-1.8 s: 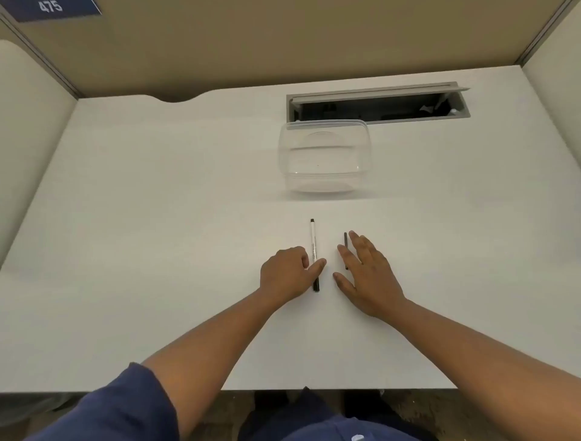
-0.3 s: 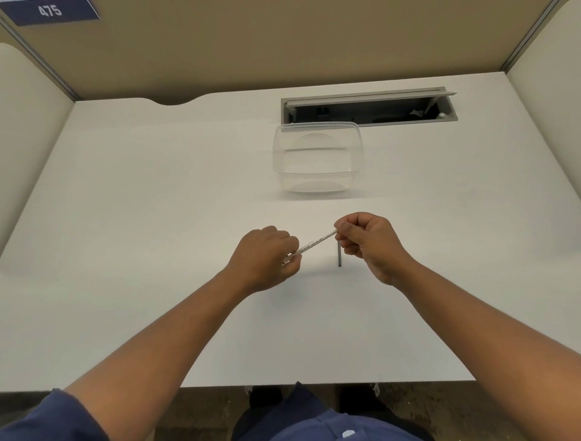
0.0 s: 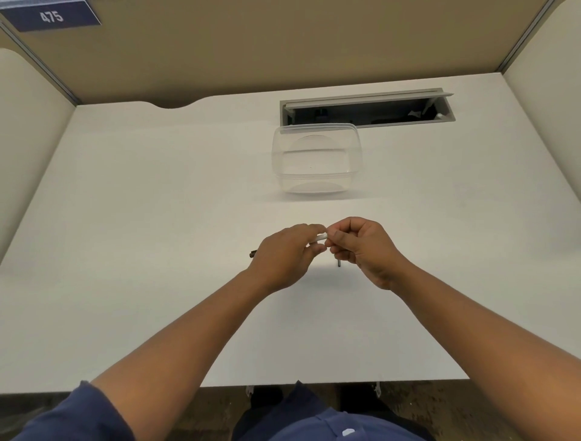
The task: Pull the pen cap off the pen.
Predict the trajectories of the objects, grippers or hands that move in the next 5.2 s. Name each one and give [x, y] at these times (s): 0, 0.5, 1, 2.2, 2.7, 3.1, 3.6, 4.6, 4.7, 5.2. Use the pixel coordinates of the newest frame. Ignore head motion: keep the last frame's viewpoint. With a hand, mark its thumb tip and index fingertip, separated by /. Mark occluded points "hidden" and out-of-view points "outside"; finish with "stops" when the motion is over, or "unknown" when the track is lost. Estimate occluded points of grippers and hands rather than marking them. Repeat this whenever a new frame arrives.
white pen barrel with black end: [290, 245] [287, 240] [284, 236] [283, 230] [283, 228] [283, 227] [283, 237] [278, 238] [279, 238] [282, 233]
left hand: [322, 243]/[326, 231] [320, 244]/[320, 239] [318, 245]/[316, 246] [317, 240]/[314, 245] [318, 241]/[320, 253] [319, 236]/[313, 243] [317, 242]/[317, 254] [315, 244]/[314, 257] [314, 244]/[314, 257] [318, 238]/[313, 246]
right hand: [330, 233]/[329, 235] [329, 239]/[331, 254] [327, 248]/[329, 262] [326, 244]/[324, 254] [329, 243]/[328, 248] [327, 240]/[325, 251] [326, 242]/[323, 254] [323, 243]/[320, 257] [325, 245]/[324, 252] [325, 240]/[324, 257]

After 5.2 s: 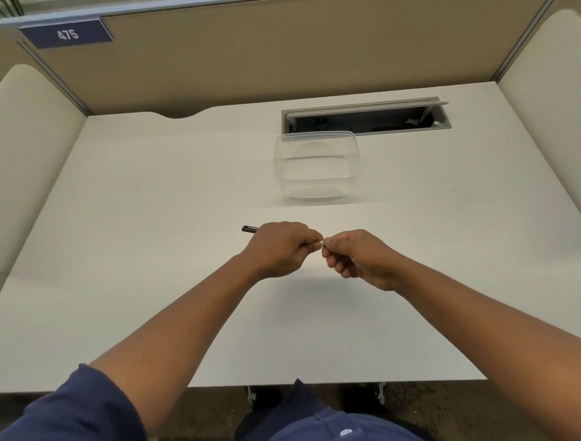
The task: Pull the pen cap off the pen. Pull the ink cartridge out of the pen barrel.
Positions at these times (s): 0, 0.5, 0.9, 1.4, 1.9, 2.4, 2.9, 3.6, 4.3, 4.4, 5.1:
white pen barrel with black end: [283, 235] [281, 241] [281, 238] [282, 243] [284, 242] [282, 240] [282, 242] [281, 245] [281, 247] [282, 248] [311, 243]
short black pen cap: hidden hidden hidden hidden hidden hidden hidden hidden [332, 250] [337, 245] [367, 246]
right hand: [325, 242]/[324, 258] [326, 246]/[326, 254] [327, 241]/[323, 256] [328, 244]/[326, 252] [325, 243]/[326, 259] [328, 245]/[328, 261] [328, 247]/[331, 259] [328, 246]/[327, 254] [343, 253]/[340, 251] [346, 254]/[342, 252] [368, 257]/[374, 261]

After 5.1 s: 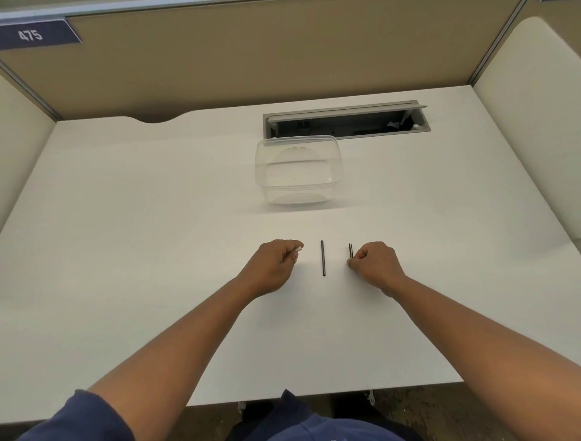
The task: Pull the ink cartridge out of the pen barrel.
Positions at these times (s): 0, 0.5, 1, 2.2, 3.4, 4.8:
white pen barrel with black end: [294, 251] [293, 251] [294, 250] [302, 230] [321, 234] [310, 236]
left hand: [294, 250]/[301, 252] [292, 251]/[298, 254] [293, 250]/[295, 258] [298, 233]/[307, 225] [300, 248]/[299, 245] [273, 283]/[271, 235]
right hand: [353, 262]/[358, 267] [349, 263]/[354, 265] [348, 264]/[355, 266] [313, 251]/[313, 259] [323, 228]/[325, 232] [313, 242]/[306, 238]

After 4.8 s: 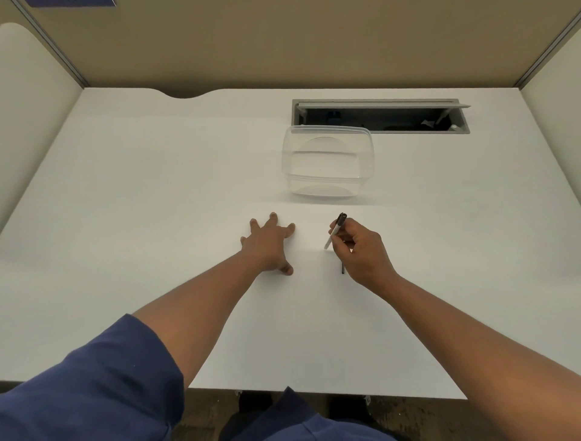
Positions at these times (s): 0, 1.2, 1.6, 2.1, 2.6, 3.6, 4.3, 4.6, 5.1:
white pen barrel with black end: [335, 232] [337, 233] [340, 232] [336, 232] [331, 233] [308, 225] [303, 224] [299, 222] [297, 220]
thin dark ink cartridge: hidden hidden hidden hidden hidden hidden [333, 256] [334, 258] [344, 229]
left hand: [290, 275]/[291, 225] [290, 274]/[291, 226] [290, 275]/[291, 226] [300, 270]/[299, 229] [328, 250]/[329, 249] [328, 248]/[323, 242] [328, 247]/[323, 240] [324, 244]/[318, 241] [304, 244]/[295, 247]
right hand: [337, 238]/[331, 234] [336, 239]/[334, 240] [339, 239]/[337, 239] [337, 239]/[333, 237] [331, 243]/[326, 238] [334, 258]/[335, 255] [340, 265]/[338, 257] [346, 267]/[339, 261] [354, 236]/[347, 231]

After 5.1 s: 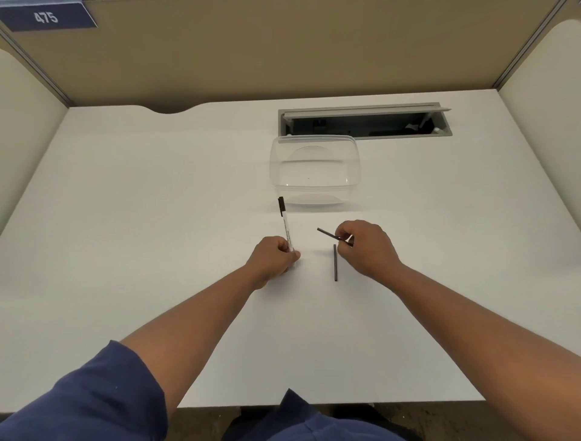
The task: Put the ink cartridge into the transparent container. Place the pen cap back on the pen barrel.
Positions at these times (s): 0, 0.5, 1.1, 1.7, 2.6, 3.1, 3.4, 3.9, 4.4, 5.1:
white pen barrel with black end: [288, 230] [284, 235] [281, 235] [281, 235] [309, 262] [315, 274] [317, 285] [307, 271] [300, 267] [299, 261]
thin dark ink cartridge: [334, 236] [320, 175] [308, 185] [309, 184] hidden hidden hidden hidden hidden hidden
thin dark ink cartridge: [335, 263] [335, 263] [335, 263] [335, 263] [335, 263] [335, 263] [335, 263] hidden hidden [339, 278]
left hand: [296, 254]/[287, 257] [288, 263]/[282, 262] [286, 260]/[286, 257] [286, 261]/[286, 260] [313, 295]/[308, 294] [299, 272]/[300, 260] [300, 276]/[308, 266] [297, 273]/[298, 270] [306, 267]/[313, 263] [299, 264]/[303, 259]
right hand: [345, 243]/[337, 239] [333, 178]/[325, 177] [324, 182]/[315, 186] [317, 167]/[311, 169] [311, 264]/[313, 268] [315, 273]/[317, 277] [311, 278]/[317, 282] [322, 256]/[320, 267] [310, 261]/[311, 263] [338, 262]/[340, 263]

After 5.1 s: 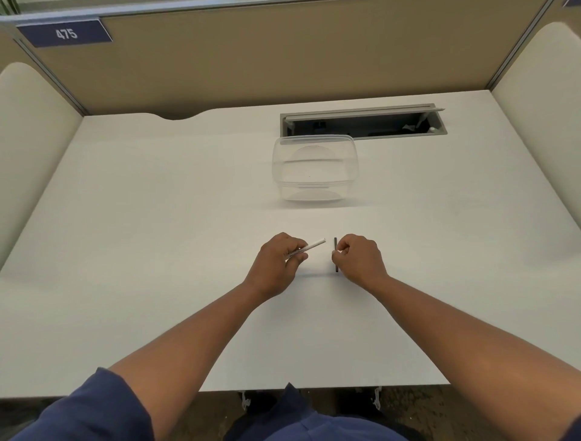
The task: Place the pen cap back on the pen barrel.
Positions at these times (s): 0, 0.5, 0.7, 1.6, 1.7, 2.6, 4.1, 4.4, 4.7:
white pen barrel with black end: [300, 251] [296, 250] [297, 249] [305, 243] [304, 243] stops
short black pen cap: hidden hidden hidden hidden hidden hidden [362, 249] [357, 250] [350, 247]
thin dark ink cartridge: [336, 255] [335, 254] [335, 256] [325, 212] [325, 211] hidden hidden hidden hidden
right hand: [339, 253]/[340, 255] [339, 261]/[343, 264] [336, 263]/[342, 264] [323, 220]/[326, 221] [323, 219]/[326, 220] [321, 229]/[318, 219] [359, 259]/[366, 256] [362, 260]/[365, 259] [356, 257]/[357, 259]

